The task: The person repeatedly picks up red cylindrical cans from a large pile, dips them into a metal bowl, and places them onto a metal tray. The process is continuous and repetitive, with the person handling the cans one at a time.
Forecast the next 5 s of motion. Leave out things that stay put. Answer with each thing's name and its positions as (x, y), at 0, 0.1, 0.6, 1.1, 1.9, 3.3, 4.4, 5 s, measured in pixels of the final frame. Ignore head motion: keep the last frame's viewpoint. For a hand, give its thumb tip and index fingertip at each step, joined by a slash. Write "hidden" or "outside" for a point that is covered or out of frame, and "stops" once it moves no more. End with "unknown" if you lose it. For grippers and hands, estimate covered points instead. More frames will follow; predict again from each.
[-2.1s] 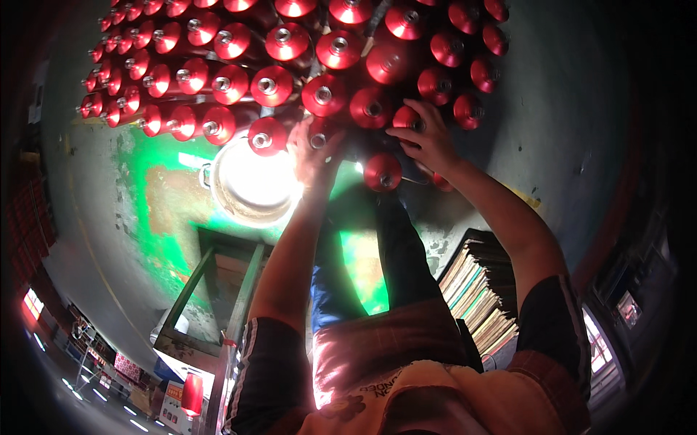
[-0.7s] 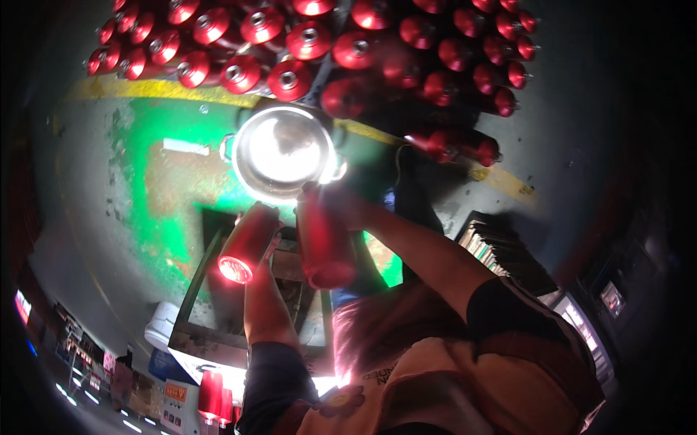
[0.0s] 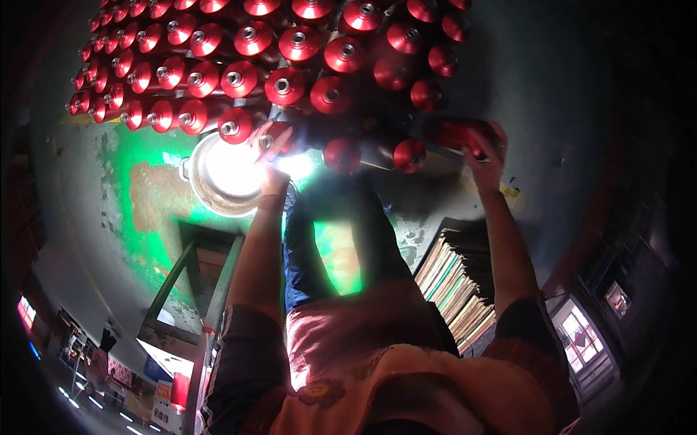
red metal can: (273, 139) (280, 137) (304, 137) (305, 139) (305, 139) (242, 196) (192, 251) (282, 132)
red metal can: (460, 136) (449, 131) (440, 134) (432, 128) (428, 135) (404, 113) stops
red metal can: (330, 95) (330, 95) (330, 95) (330, 95) (330, 95) (347, 94) (276, 201) (342, 109)
left hand: (297, 144)/(288, 130) (301, 140)/(294, 126) (329, 152)/(330, 138) (346, 156)/(353, 139) (416, 175)/(420, 160) (248, 211)/(240, 188) (187, 224)/(198, 215) (305, 145)/(304, 130)
right hand: (465, 149)/(471, 131) (442, 144)/(444, 128) (438, 152)/(431, 139) (429, 143)/(424, 131) (427, 143)/(431, 130) (341, 124)/(315, 105) (270, 185)/(261, 161) (340, 128)/(324, 119)

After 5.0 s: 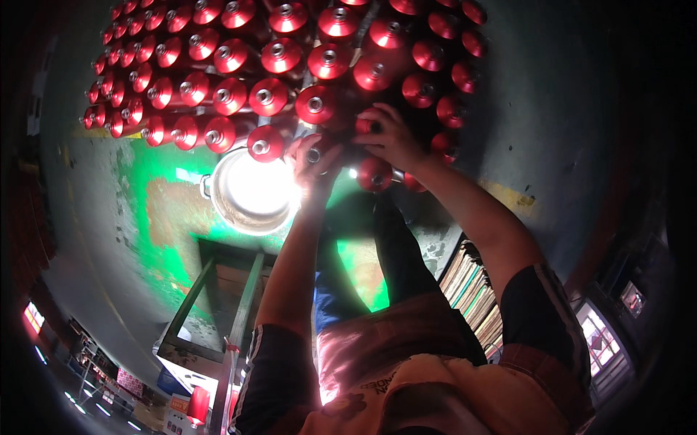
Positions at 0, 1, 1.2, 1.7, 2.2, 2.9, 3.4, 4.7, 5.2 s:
red metal can: (317, 152) (355, 169) (362, 172) (335, 351) (349, 425) outside outside (236, 424) (236, 424)
red metal can: (444, 145) (442, 141) (442, 150) (416, 323) (383, 408) (292, 429) (284, 426) (280, 421) (278, 428)
red metal can: (375, 174) hidden hidden hidden (368, 428) outside outside (240, 431) hidden
red metal can: (414, 181) (414, 181) (439, 186) (445, 320) (412, 400) (310, 431) (307, 433) outside outside
left hand: (338, 165)/(338, 150) (376, 186)/(377, 164) (371, 192)/(368, 181) (342, 385)/(340, 381) outside outside outside outside (281, 433)/(273, 433)
right hand: (372, 147)/(357, 139) (433, 157)/(444, 139) (440, 159)/(447, 145) (428, 340)/(421, 335) (393, 410)/(384, 409) outside (290, 434)/(283, 431) outside outside

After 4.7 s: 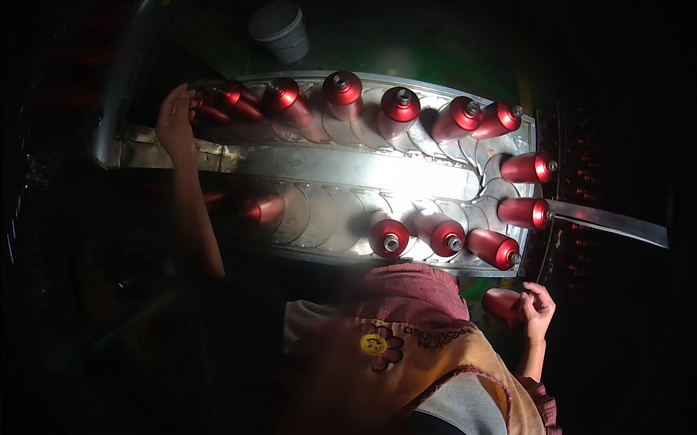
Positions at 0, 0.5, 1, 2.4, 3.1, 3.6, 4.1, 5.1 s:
red metal can: (388, 235) (340, 232) (326, 235) hidden hidden hidden hidden hidden
red metal can: (504, 306) (466, 336) (452, 265) hidden hidden hidden hidden hidden
red metal can: (564, 246) (564, 246) (564, 246) (564, 246) (567, 228) (549, 232) (554, 223) (572, 234)
red metal can: (573, 210) (573, 210) (573, 210) (573, 210) (571, 211) (541, 202) (542, 188) (575, 222)
left hand: (188, 98)/(188, 88) (354, 247)/(343, 226) (404, 252)/(400, 237) (570, 228)/(575, 222) (566, 218)/(572, 216) (542, 202)/(536, 199) (539, 179)/(542, 186) (573, 216)/(579, 211)
right hand: (524, 302)/(527, 291) (484, 313)/(482, 311) (456, 239)/(455, 228) (577, 251)/(583, 245) (572, 228)/(577, 222) (559, 217)/(553, 212) (559, 211)/(555, 205) (579, 227)/(584, 221)

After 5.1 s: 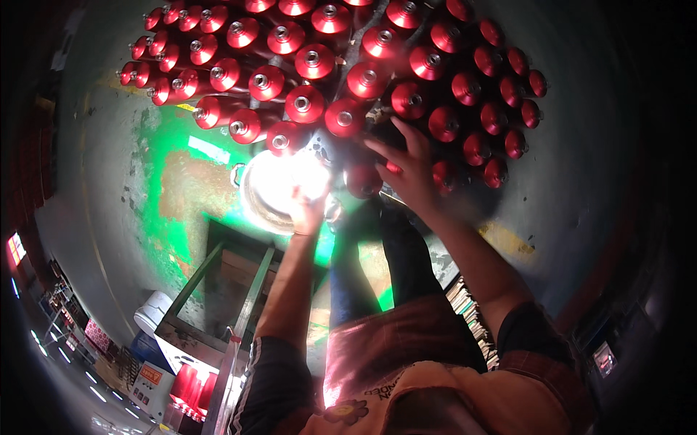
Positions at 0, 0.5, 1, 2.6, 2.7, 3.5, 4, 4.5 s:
red metal can: (285, 138) (284, 143) (257, 279) (311, 156) (312, 156) (320, 143) stops
red metal can: (344, 117) (341, 116) (309, 230) (445, 210) stops
red metal can: (304, 103) (304, 103) (304, 103) (304, 103) (304, 103) (301, 88) (243, 197) (239, 275)
red metal can: hidden hidden hidden (492, 168) (492, 168) (489, 165) (486, 227) (302, 284)
left hand: (335, 183)/(329, 158) (305, 152)/(299, 136) (225, 255)/(237, 239) (327, 167)/(334, 153) (326, 168)/(334, 155) (317, 106)/(321, 85) (196, 208)/(187, 184) (245, 247)/(262, 243)
right hand: (379, 168)/(367, 146) (342, 137)/(322, 125) (327, 197)/(309, 177) (431, 222)/(435, 209) (432, 224)/(435, 210) (476, 164)/(487, 149) (516, 240)/(526, 213) (309, 252)/(295, 248)

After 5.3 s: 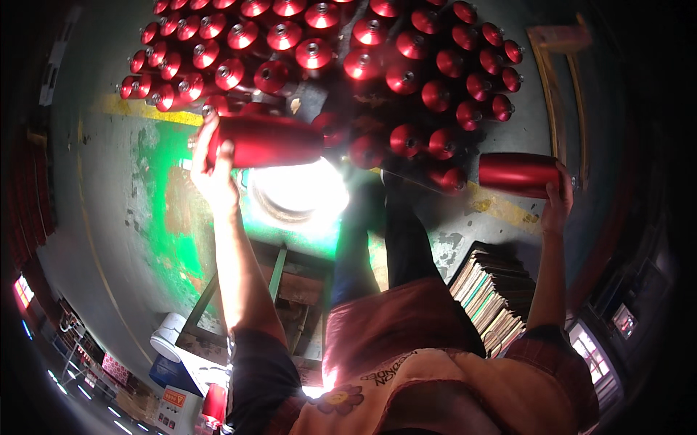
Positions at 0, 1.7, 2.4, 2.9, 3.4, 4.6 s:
red metal can: hidden (252, 156) (248, 276) (289, 317) (378, 409) (287, 433)
red metal can: hidden (266, 74) (302, 223) (396, 309) (459, 358) (232, 416)
left hand: (230, 145)/(216, 122) (267, 160)/(250, 151) (252, 252)/(253, 240) (301, 297)/(296, 293) (368, 409)/(366, 400) (280, 431)/(272, 428)
right hand: (547, 182)/(555, 161) (272, 94)/(252, 87) (296, 210)/(272, 214) (377, 292)/(355, 306) (468, 356)/(452, 364) (236, 414)/(228, 416)

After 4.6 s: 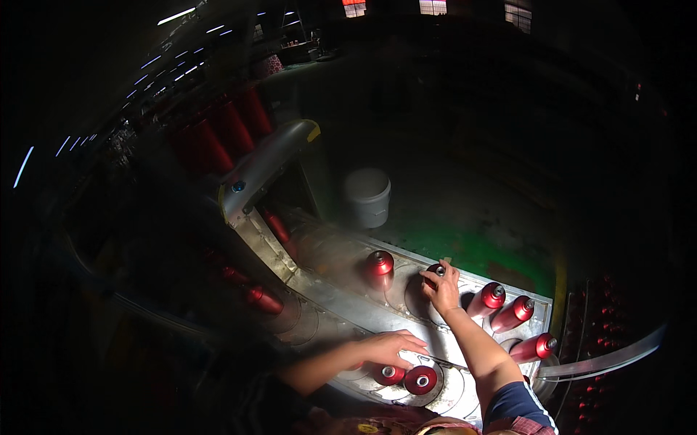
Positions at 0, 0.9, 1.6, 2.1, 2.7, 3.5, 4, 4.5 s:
red metal can: (390, 372) (411, 396) hidden hidden hidden hidden hidden hidden
red metal can: (436, 283) (447, 343) hidden hidden hidden hidden hidden hidden
red metal can: (420, 380) (476, 406) (538, 401) hidden hidden hidden hidden hidden
red metal can: hidden hidden (603, 387) (600, 382) (602, 389) hidden hidden outside
red metal can: hidden hidden (582, 429) (584, 417) (584, 402) outside outside outside
left hand: (406, 362)/(423, 351) (480, 402)/(492, 386) (544, 415)/(545, 415) (582, 376)/(584, 374) (578, 398)/(579, 393) outside outside outside
right hand: (425, 287)/(424, 271) outside outside (570, 416)/(575, 414) (569, 408)/(572, 405) outside outside outside

